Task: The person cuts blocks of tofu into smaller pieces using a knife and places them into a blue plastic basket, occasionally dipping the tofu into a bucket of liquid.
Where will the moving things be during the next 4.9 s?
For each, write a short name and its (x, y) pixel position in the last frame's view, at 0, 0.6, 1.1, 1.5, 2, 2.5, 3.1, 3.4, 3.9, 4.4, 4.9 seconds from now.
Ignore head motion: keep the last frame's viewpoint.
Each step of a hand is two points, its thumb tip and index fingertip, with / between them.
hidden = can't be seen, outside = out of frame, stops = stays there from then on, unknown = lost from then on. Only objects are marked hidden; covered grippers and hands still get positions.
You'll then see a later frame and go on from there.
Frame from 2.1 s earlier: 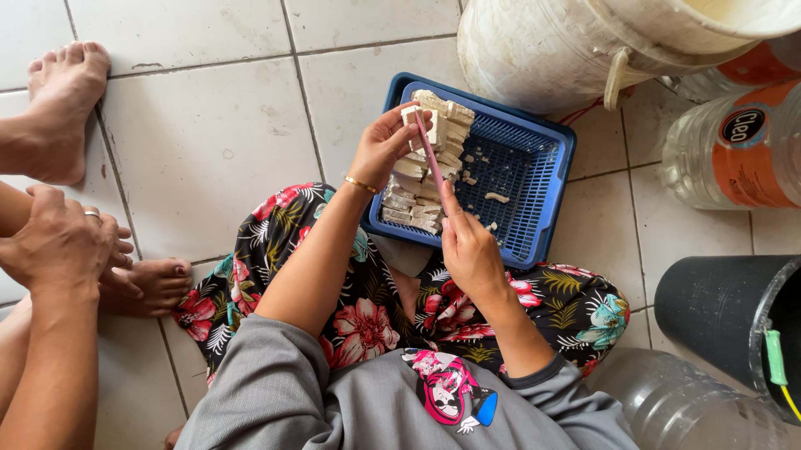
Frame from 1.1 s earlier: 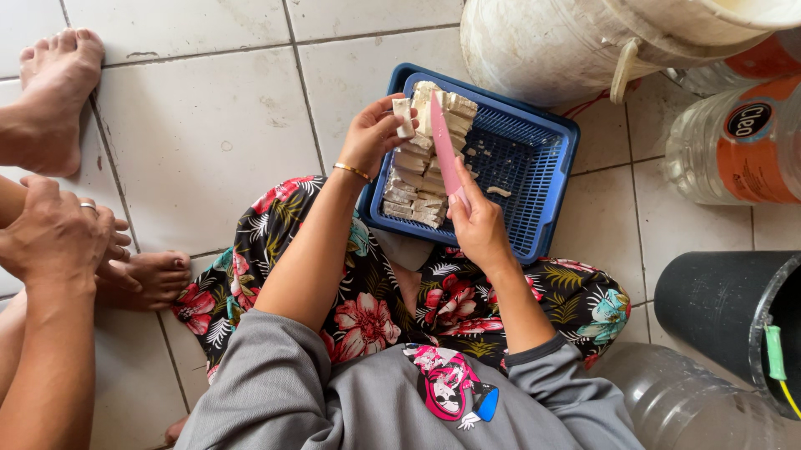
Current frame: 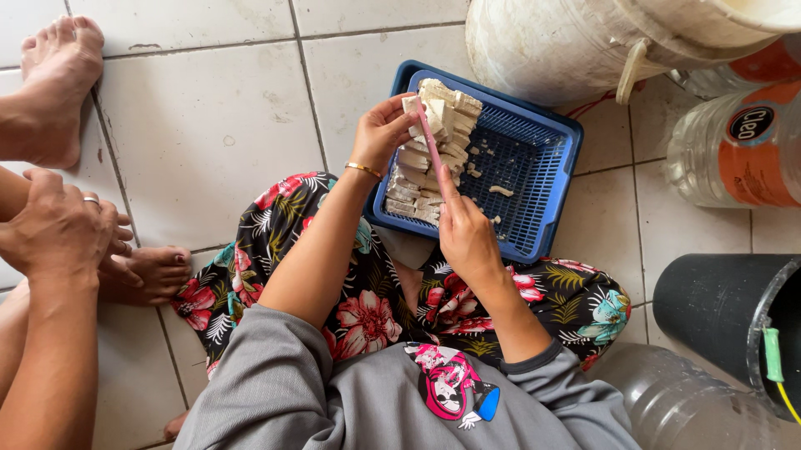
pink knife: (437, 162) (434, 164) (431, 159) (444, 156) (441, 155) (440, 161) (438, 164) (437, 165) (434, 179) (560, 188) (557, 193)
small white tofu piece: (413, 111) (414, 112) (409, 118) (409, 121) (416, 115) (415, 119) (413, 122) (414, 122) (413, 125) (433, 153) hidden
left hand: (413, 114)/(415, 97) (412, 113)/(416, 96) (405, 114)/(418, 97) (405, 117)/(414, 98) (417, 117)/(418, 95) (419, 117)/(419, 100) (419, 119)/(420, 101) (419, 120)/(420, 103) (415, 127)/(422, 96) (433, 166)/(447, 142) (446, 194)/(470, 174)
right hand: (443, 207)/(447, 162) (440, 210)/(444, 166) (441, 209)/(445, 166) (449, 209)/(459, 167) (449, 209)/(455, 168) (445, 212)/(452, 170) (444, 215)/(448, 173) (444, 216)/(447, 173) (443, 220)/(450, 178) (544, 232)/(571, 202) (541, 233)/(565, 204)

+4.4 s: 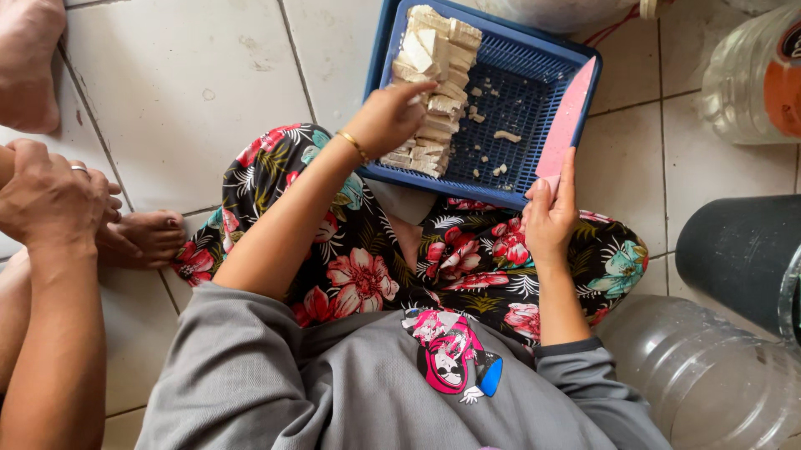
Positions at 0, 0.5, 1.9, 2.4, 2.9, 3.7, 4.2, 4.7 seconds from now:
pink knife: (561, 132) (558, 138) (449, 116) (470, 108) (532, 140) (523, 143) (518, 141) (495, 129)
small white tofu piece: hidden hidden hidden hidden (422, 46) (430, 50) (435, 53) (428, 71)
left hand: (418, 112)/(433, 83) (436, 145)/(461, 120) (426, 70)/(435, 44) (418, 65)/(431, 38) (433, 133)/(467, 105) (430, 64)/(446, 56) (426, 66)/(441, 57) (427, 60)/(430, 53)
right hand: (541, 183)/(572, 148) (538, 184)/(567, 151) (458, 180)/(464, 131) (467, 177)/(490, 132) (518, 190)/(545, 156) (512, 191)/(537, 158) (509, 189)/(532, 156) (489, 184)/(510, 148)

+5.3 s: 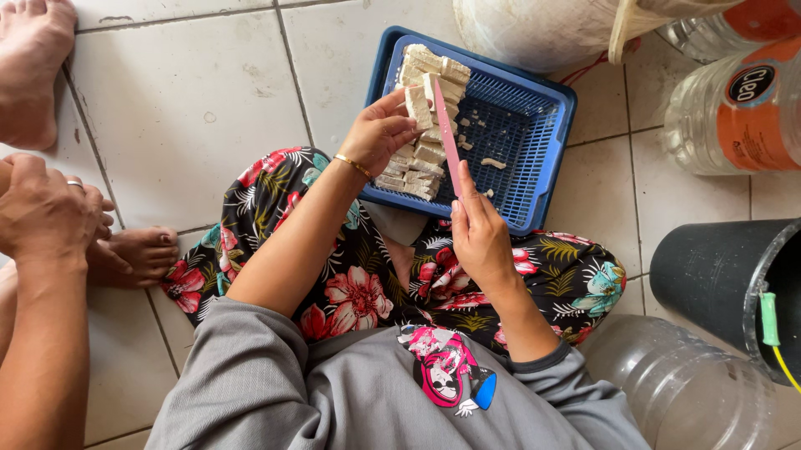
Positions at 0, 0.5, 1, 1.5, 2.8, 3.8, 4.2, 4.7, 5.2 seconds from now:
pink knife: (449, 144) (442, 143) (428, 148) (429, 148) (552, 157) (531, 151) stops
small white tofu piece: (418, 106) (411, 103) (405, 104) (406, 104) (396, 117) (420, 132) (407, 168) hidden hidden
left hand: (410, 121)/(415, 89) (404, 101)/(409, 82) (403, 99)/(403, 78) (404, 102)/(406, 79) (402, 131)/(402, 107) (427, 147)/(431, 125) (391, 184)/(410, 179) (409, 159)/(422, 156) (434, 106)/(440, 99)
right hand: (455, 203)/(465, 162) (448, 201)/(454, 156) (437, 206)/(443, 161) (439, 208)/(442, 164) (534, 199)/(558, 171) (522, 190)/(541, 161) stops

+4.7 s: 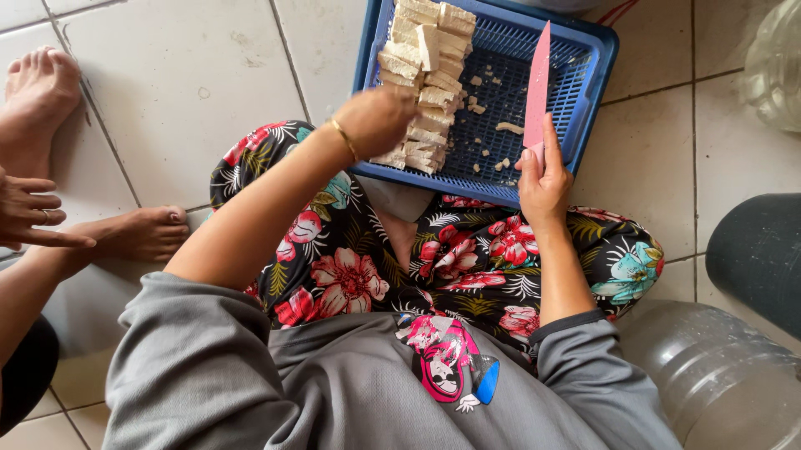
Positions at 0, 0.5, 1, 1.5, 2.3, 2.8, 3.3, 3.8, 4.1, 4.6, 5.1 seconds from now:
pink knife: (536, 101) (536, 103) (482, 109) (423, 121) (419, 117) (409, 119) (406, 130) (591, 110) (593, 110) (707, 107) (629, 103)
small white tofu piece: (427, 48) (423, 58) (418, 70) (405, 67) (399, 66) (398, 68) (388, 73) hidden hidden hidden hidden
left hand: (401, 121)/(417, 117) (428, 58)/(436, 49) (422, 67)/(426, 56) (404, 69)/(408, 48) (395, 64)/(402, 48) (394, 68)/(403, 49) (385, 77)/(397, 38) (394, 145)/(428, 123) (388, 154)/(423, 134) (416, 117)/(442, 103) outside
right hand: (529, 149)/(551, 114) (529, 149)/(553, 114) (485, 174)/(502, 133) (435, 185)/(433, 136) (433, 184)/(429, 136) (428, 185)/(421, 136) (421, 191)/(427, 143) (571, 162)/(606, 124) (571, 163)/(606, 128) (672, 139)/(679, 125) (618, 138)/(641, 116)

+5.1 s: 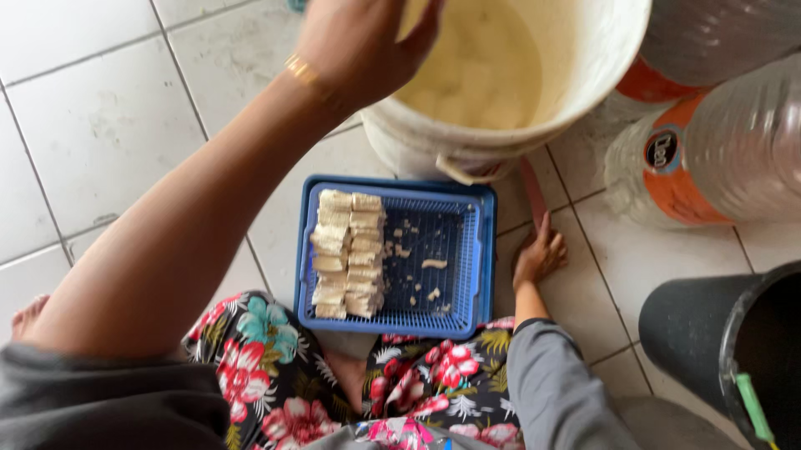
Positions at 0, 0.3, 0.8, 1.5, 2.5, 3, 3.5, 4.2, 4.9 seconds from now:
pink knife: (536, 202) (533, 211) (526, 217) (526, 225) (526, 212) (521, 206) (528, 213) (521, 222) (519, 221)
white tofu block: hidden hidden hidden hidden (392, 75) (422, 240) (416, 233) stops
left hand: (425, 16)/outside (453, 17)/outside (465, 104)/(473, 68) (455, 119)/(460, 110) (394, 106)/(422, 68) (429, 246)/(425, 224) (390, 117)/(401, 95) (448, 118)/(455, 111) (440, 121)/(445, 117)
right hand: (538, 234)/(549, 213) (531, 232)/(545, 223) (524, 232)/(537, 222) (520, 234)/(535, 223) (523, 229)/(535, 221) (516, 228)/(530, 219) (521, 228)/(537, 217) (516, 234)/(529, 224) (515, 234)/(529, 224)

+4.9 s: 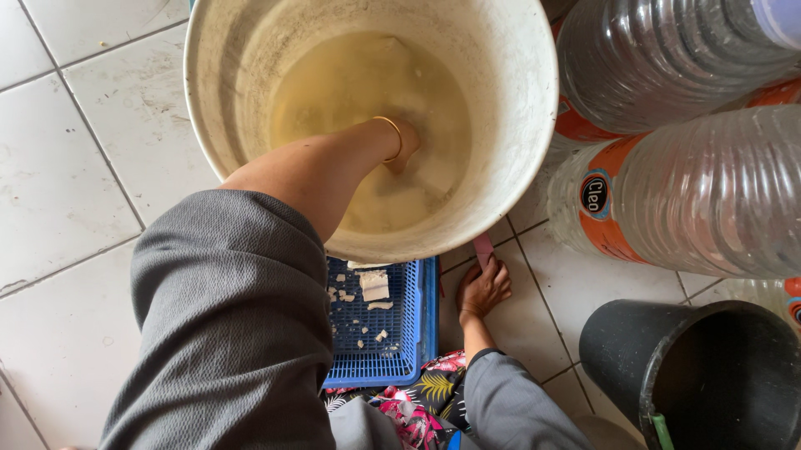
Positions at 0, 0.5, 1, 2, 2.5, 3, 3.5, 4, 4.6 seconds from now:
pink knife: (483, 250) (482, 247) (481, 249) (481, 243) (500, 223) (484, 226) (484, 227) (482, 229) (492, 230)
white tofu block: (374, 286) (374, 286) (374, 286) (374, 286) hidden hidden hidden (369, 330) (384, 307)
large white tofu block: hidden hidden hidden (418, 88) (353, 333) (382, 284) (383, 276) stops
left hand: (395, 163)/(400, 154) (396, 168)/(402, 156) (401, 179)/(412, 160) (446, 89)/(438, 51) (371, 358)/(375, 283) (396, 295)/(386, 265) (394, 288)/(392, 261) (377, 341)/(376, 314) (473, 112)/(481, 73)
right hand: (480, 264)/(493, 254) (479, 265)/(492, 255) (479, 267)/(492, 257) (483, 263)/(495, 255) (496, 250)/(512, 242) (482, 251)/(497, 241) (483, 254)/(498, 244) (481, 256)/(494, 245) (490, 251)/(504, 244)

